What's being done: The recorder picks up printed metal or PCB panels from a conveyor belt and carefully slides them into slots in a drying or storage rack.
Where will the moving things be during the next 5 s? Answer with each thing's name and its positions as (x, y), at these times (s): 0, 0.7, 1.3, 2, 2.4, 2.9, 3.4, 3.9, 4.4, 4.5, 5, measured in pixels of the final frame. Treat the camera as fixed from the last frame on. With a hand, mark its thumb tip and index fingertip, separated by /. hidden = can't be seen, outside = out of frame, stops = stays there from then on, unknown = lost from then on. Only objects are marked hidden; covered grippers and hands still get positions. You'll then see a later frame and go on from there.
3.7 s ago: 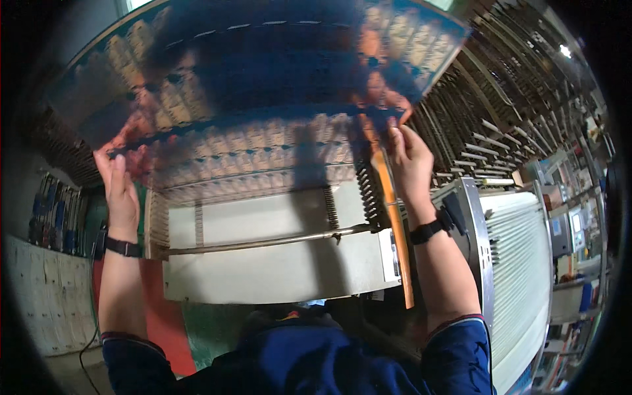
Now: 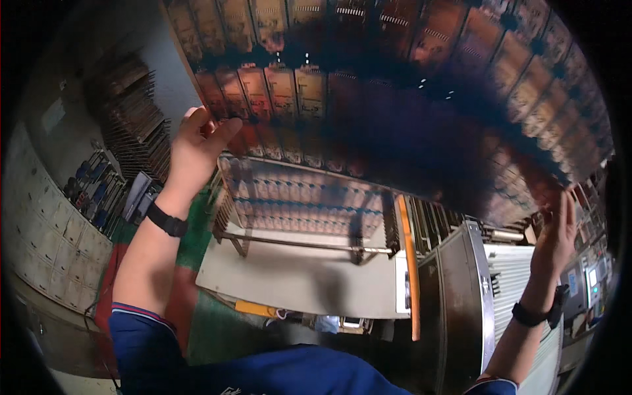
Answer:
blue and copper PCB panel: (395, 99) (320, 132) (314, 138) (318, 163) (312, 170) (326, 168) (316, 175) (315, 178) (314, 178) (314, 178) (314, 205)
left hand: (236, 119)/(229, 119) (212, 117)/(214, 110) (201, 137)/(204, 131) (206, 124)/(208, 117) (199, 120)/(193, 110) (319, 124)/(329, 89) (318, 138)/(327, 102) (315, 140)/(323, 109) (338, 147)/(341, 108) (338, 143)/(341, 106) (334, 178)/(351, 160)
right hand: (559, 200)/(556, 189) (466, 150)/(464, 137) (407, 162)/(411, 150) (404, 183)/(403, 178) (405, 223)/(404, 219) (357, 254)/(362, 253) (357, 256)/(361, 255) (360, 259)/(361, 251) (360, 260)/(359, 251) stops

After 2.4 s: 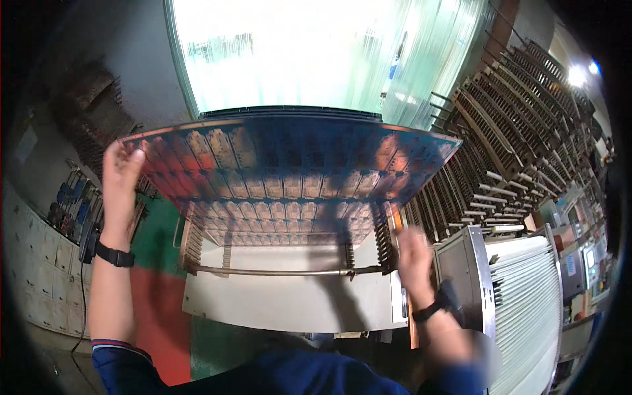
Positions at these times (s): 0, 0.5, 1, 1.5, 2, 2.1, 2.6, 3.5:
blue and copper PCB panel: (286, 178) (300, 182) (288, 194) (287, 196) (287, 194) (287, 195) (292, 221) (292, 220)
left hand: (138, 152)/(133, 138) (278, 142)/(286, 91) (278, 163)/(284, 110) (276, 164)/(282, 120) (308, 167)/(307, 113) (307, 162)/(307, 111) (309, 199)/(328, 174) (338, 277)/(334, 272)
right hand: (399, 238)/(398, 232) (345, 272)/(352, 269) (346, 274)/(350, 271) (350, 276)/(350, 266) (349, 278)/(348, 266) (350, 277)/(350, 265) (344, 280)/(345, 267) (350, 282)/(356, 273)

